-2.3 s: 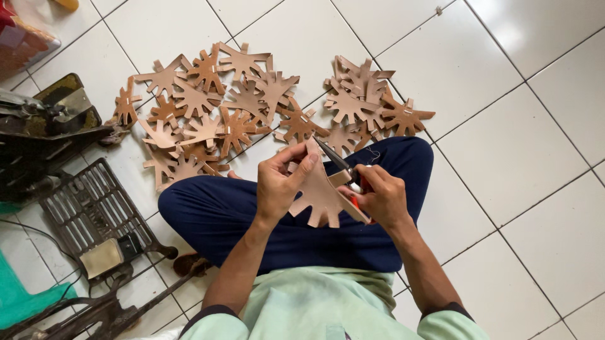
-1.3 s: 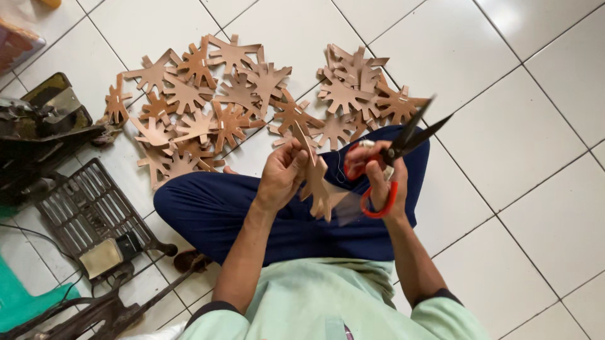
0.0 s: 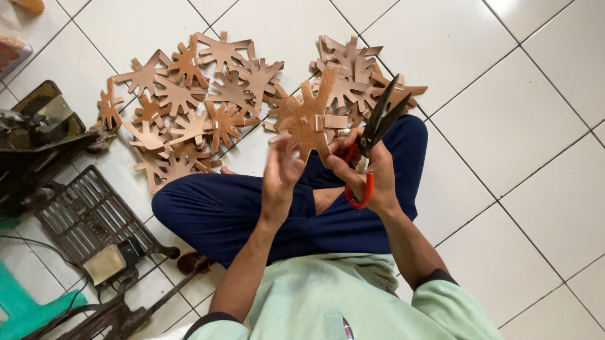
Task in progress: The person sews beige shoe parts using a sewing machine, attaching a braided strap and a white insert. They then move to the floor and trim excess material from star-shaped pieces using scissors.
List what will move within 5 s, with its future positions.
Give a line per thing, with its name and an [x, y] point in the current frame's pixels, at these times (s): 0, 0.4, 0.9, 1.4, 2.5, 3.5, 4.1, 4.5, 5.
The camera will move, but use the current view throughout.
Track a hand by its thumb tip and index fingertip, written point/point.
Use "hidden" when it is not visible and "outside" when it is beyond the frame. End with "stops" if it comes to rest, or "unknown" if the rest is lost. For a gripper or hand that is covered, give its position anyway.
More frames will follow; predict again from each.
red-handled scissors: [364, 146] [345, 156] [355, 139] [339, 149] [338, 163] [333, 161] [357, 142] [365, 129] [348, 146]
star-shaped beige leather piece: [307, 121] [293, 128] [298, 132] [297, 147] [271, 126] [271, 136] [273, 136] [304, 147] [290, 148]
left hand: [299, 159]/[290, 133] [312, 155]/[308, 147] [315, 161]/[310, 147] [311, 160]/[313, 153] [275, 141]/[284, 133] [283, 149]/[286, 142] [283, 145]/[281, 135] [258, 148]/[250, 123] [270, 137]/[267, 127]
right hand: [330, 160]/[343, 143] [326, 153]/[340, 141] [325, 143]/[343, 126] [319, 149]/[330, 132] [324, 181]/[344, 157] [316, 181]/[336, 152] [336, 161]/[340, 146] [334, 139]/[343, 132] [324, 163]/[343, 139]

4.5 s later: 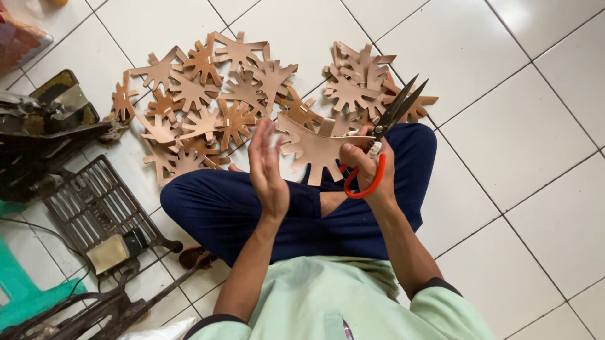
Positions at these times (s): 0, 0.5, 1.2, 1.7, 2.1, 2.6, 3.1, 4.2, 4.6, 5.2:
red-handled scissors: [378, 135] [360, 151] [349, 162] [389, 164] [403, 167] [368, 158] [351, 131] [402, 137] [358, 163] [378, 148]
star-shaped beige leather piece: [317, 149] [303, 150] [297, 151] [336, 151] [358, 99] [358, 99] [358, 99] [358, 99] hidden hidden
star-shaped tan leather piece: [300, 111] [300, 111] [300, 111] [300, 111] [302, 115] [249, 103] [335, 112] [404, 107] [373, 92] [373, 92]
star-shaped beige leather piece: [344, 124] [344, 124] [344, 124] [344, 124] [344, 124] [344, 124] [344, 124] [344, 124] [320, 134] [344, 143]
left hand: [272, 147]/[266, 123] [284, 138]/[281, 128] [286, 144]/[282, 133] [309, 131]/[309, 124] [310, 133]/[294, 101] [237, 110]/[231, 94] [326, 138]/[318, 104] [338, 150]/[342, 140] [336, 117]/[339, 106] [362, 118]/[369, 101]
right hand: [347, 144]/[356, 137] [335, 167]/[355, 144] [330, 182]/[349, 156] [374, 176]/[375, 167] [399, 170]/[387, 173] [360, 157]/[353, 164] [328, 135]/[340, 121] [384, 131]/[381, 134] [365, 165]/[348, 172] [372, 149]/[369, 166]

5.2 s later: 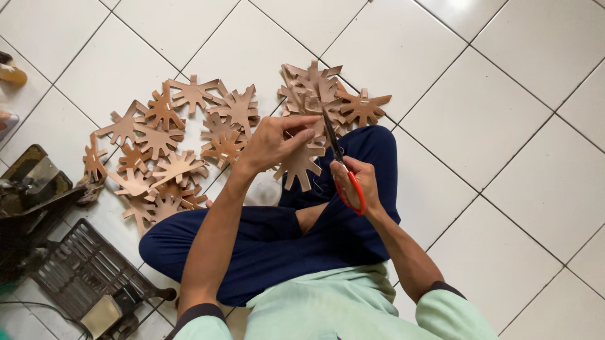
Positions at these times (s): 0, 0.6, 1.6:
star-shaped beige leather piece: [299, 161] [304, 167] [302, 132]
left hand: [313, 134]/[317, 117] [316, 137]/[319, 120] [289, 113]/[292, 104]
right hand: [332, 159]/[335, 176] [331, 167]/[334, 170] [334, 161]/[322, 169]

